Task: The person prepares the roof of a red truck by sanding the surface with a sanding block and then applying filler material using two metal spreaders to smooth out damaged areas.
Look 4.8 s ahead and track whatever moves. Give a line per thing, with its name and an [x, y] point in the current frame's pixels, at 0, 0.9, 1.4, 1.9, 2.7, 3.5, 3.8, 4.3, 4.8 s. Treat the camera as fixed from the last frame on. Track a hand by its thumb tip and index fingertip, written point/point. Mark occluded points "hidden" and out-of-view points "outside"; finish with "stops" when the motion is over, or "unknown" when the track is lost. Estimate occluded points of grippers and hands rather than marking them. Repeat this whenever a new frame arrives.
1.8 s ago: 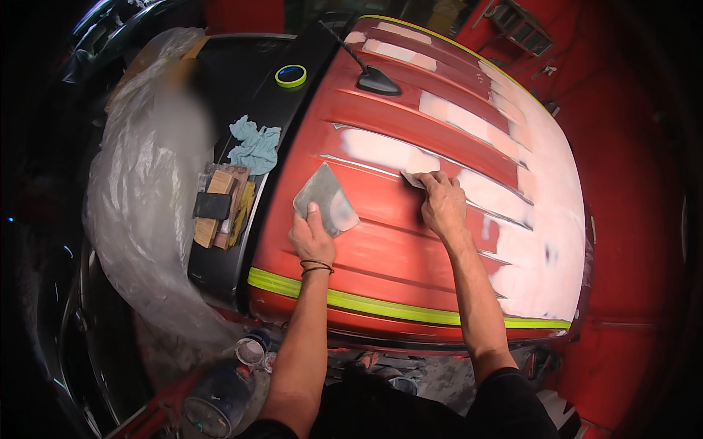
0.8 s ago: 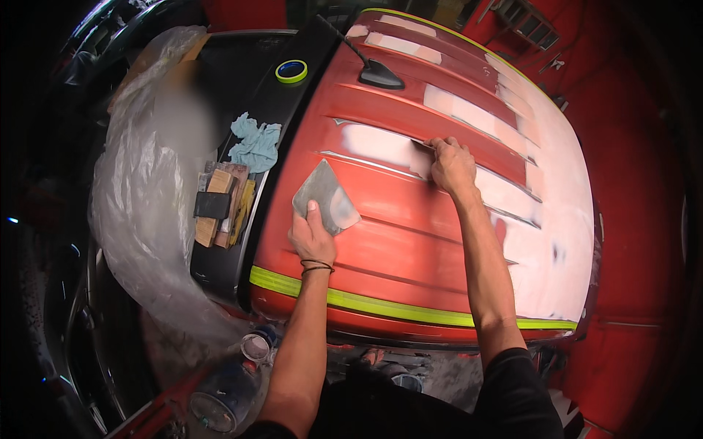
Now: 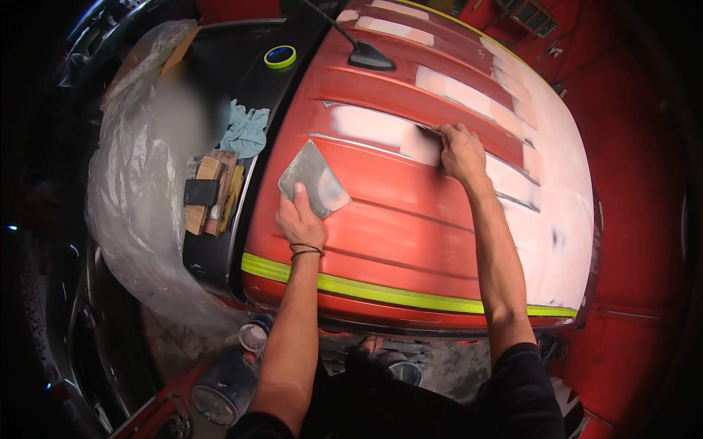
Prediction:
metal filler spreader: [431, 131] [460, 142] [447, 142] [460, 155] [448, 162] [436, 180] [471, 148] [463, 152] [471, 150]
right hand: [449, 141]/[437, 127] [476, 154]/[466, 139] [467, 159]/[454, 140] [475, 170]/[465, 153] [467, 179]/[453, 161] [459, 193]/[443, 175] [488, 156]/[477, 144] [481, 163]/[469, 152] [488, 161]/[477, 149]

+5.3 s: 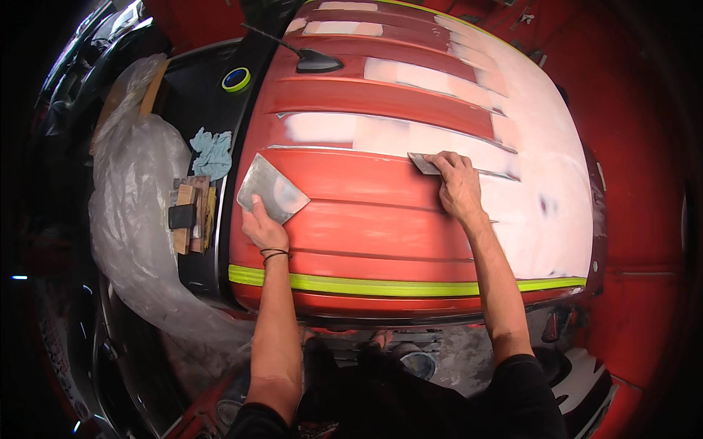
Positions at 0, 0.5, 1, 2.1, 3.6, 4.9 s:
metal filler spreader: [271, 190] [272, 188] [273, 187] [386, 374] [423, 326] [345, 225]
metal filler spreader: [424, 164] [422, 123] [420, 168] [392, 428] [445, 377] [464, 190]
left hand: [251, 195]/[258, 188] [252, 194]/[259, 187] [255, 194]/[262, 187] [381, 377]/[392, 362] [409, 323]/[408, 303] [329, 213]/[335, 211]
right hand: [450, 177]/[430, 159] [439, 129]/[427, 120] [444, 177]/[428, 166] [383, 438]/outside [459, 383]/[445, 376] [478, 196]/[465, 185]

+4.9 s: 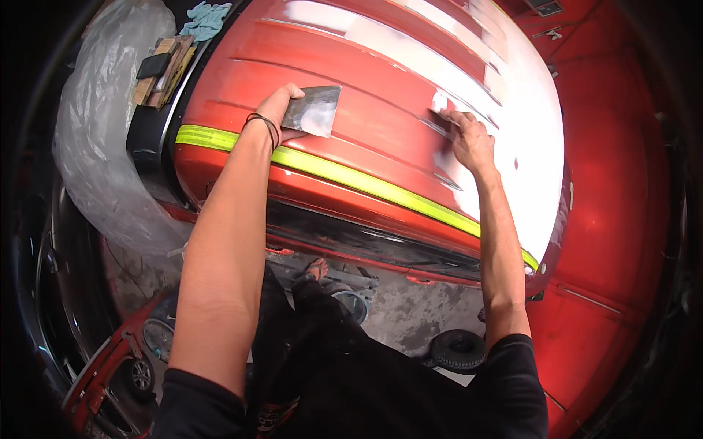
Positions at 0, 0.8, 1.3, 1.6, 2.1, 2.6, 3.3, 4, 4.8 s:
metal filler spreader: [444, 115] [441, 99] [438, 121] [445, 99] [444, 99] [432, 132] [462, 109] [444, 139] [442, 99]
right hand: [457, 125]/[447, 112] [453, 120]/[446, 93] [453, 132]/[442, 114] [457, 116]/[447, 98] [458, 114]/[448, 95] [444, 148]/[433, 126] [476, 125]/[469, 107] [456, 157]/[451, 135] [457, 119]/[447, 95]

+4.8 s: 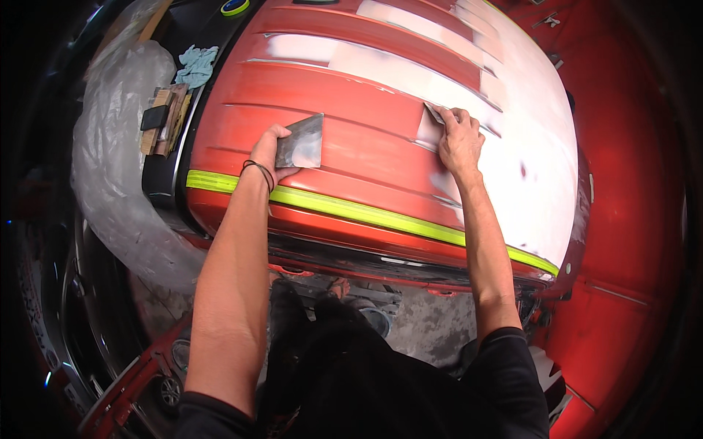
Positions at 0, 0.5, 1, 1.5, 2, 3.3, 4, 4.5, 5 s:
metal filler spreader: [300, 143] [301, 142] [306, 142] [301, 143] [301, 141] [292, 137] [328, 217] [311, 293] [320, 326]
metal filler spreader: [435, 113] [429, 132] [443, 142] [451, 118] [440, 159] [457, 167] [428, 333] [311, 367] [384, 344]
left hand: [287, 128]/[292, 133] [288, 128]/[293, 133] [288, 129]/[295, 133] [288, 129]/[292, 133] [287, 128]/[293, 132] [281, 125]/[286, 130] [314, 204]/[326, 195] [301, 291]/[311, 277] [312, 323]/[318, 304]
right hand: [453, 131]/[439, 108] [450, 149]/[433, 128] [452, 148]/[439, 137] [463, 128]/[453, 116] [458, 173]/[443, 151] [472, 176]/[459, 164] [460, 346]/[442, 317] [304, 384]/[299, 373] [368, 358]/[373, 341]

